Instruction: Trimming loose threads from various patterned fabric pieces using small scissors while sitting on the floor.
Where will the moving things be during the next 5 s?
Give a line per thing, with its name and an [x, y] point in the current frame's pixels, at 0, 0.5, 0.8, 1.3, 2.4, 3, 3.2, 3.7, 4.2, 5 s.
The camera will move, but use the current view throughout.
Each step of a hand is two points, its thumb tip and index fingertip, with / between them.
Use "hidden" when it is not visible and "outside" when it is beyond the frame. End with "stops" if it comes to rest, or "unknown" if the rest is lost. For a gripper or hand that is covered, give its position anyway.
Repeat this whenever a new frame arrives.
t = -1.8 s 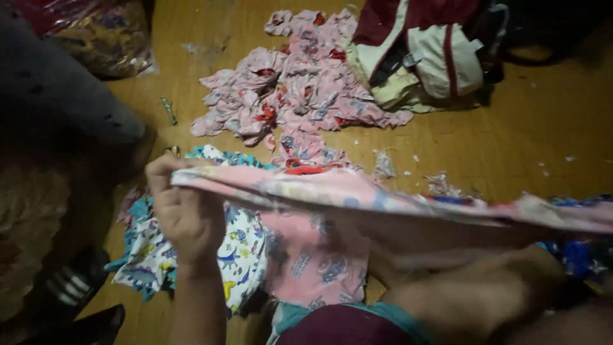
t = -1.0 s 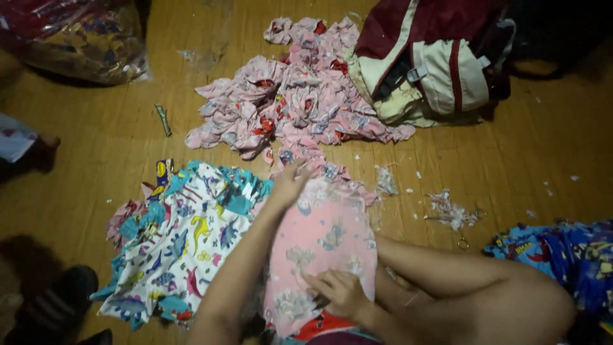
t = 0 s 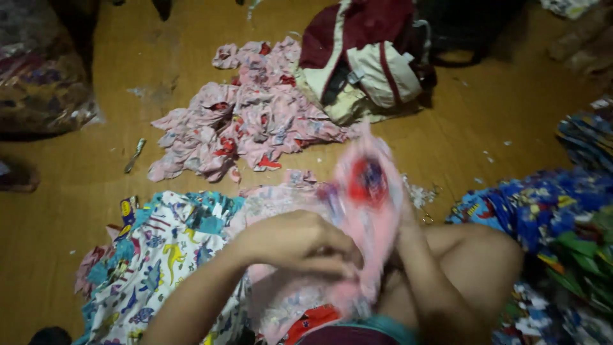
pink printed shirt with red collar: [366, 206] [418, 191] [379, 200] [458, 192] [329, 267] [295, 265] [293, 258] stops
pink printed shirt with red collar: hidden hidden hidden hidden hidden hidden hidden [298, 149] [349, 160] [411, 158]
small dark scissors: hidden hidden hidden [566, 139] hidden [297, 275] [304, 270] [311, 262] [371, 199] [488, 149]
left hand: [349, 278]/[346, 268] [381, 205]/[380, 207] [380, 207]/[387, 188] [377, 254]/[402, 255] [168, 256]/[163, 244] [286, 195]/[276, 178] [284, 169]/[283, 167] [297, 133]/[299, 126] [352, 129]/[360, 105] [343, 122]/[350, 116]
right hand: [377, 143]/[371, 140] [394, 213]/[405, 206] [426, 237]/[437, 224] [534, 140]/[529, 120] [457, 203]/[458, 204] [298, 271]/[285, 251] [298, 271]/[294, 250] [304, 262]/[301, 242] [342, 197]/[362, 175] [464, 150]/[468, 137]

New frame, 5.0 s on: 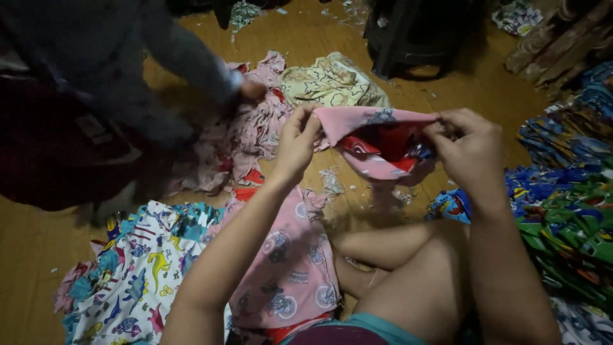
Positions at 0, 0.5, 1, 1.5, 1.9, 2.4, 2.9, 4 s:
pink printed shirt with red collar: [381, 144] [381, 157] [380, 165] [287, 163] [276, 267] [277, 266] [285, 255] [285, 255]
small dark scissors: [448, 131] [482, 127] [457, 149] [430, 172] [381, 172] [346, 173] [325, 173] [436, 64]
left hand: [319, 117]/[325, 111] [352, 149]/[349, 132] [314, 114]/[312, 116] [191, 205]/[192, 194] [226, 279]/[224, 271] [197, 219]/[196, 221] [278, 211]/[263, 191] [279, 216]/[260, 195]
right hand: [427, 134]/[430, 123] [463, 130]/[459, 128] [458, 168]/[455, 154] [408, 178]/[396, 170] [344, 274]/[335, 262] [278, 305]/[268, 290] [310, 177]/[313, 176] [417, 75]/[419, 72]

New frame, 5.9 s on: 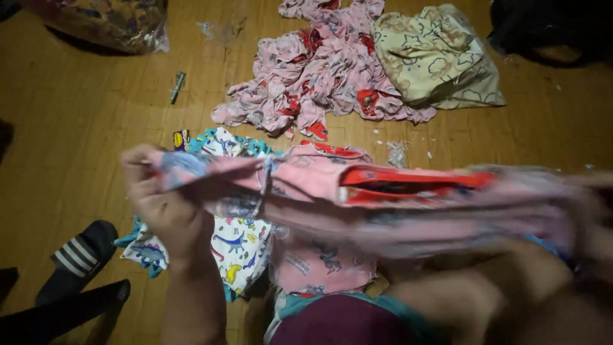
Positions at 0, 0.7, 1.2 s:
pink printed shirt with red collar: [374, 206] [329, 228] [333, 222]
left hand: [181, 159]/[165, 156] [331, 166]/[326, 144] [291, 141]/[285, 131]

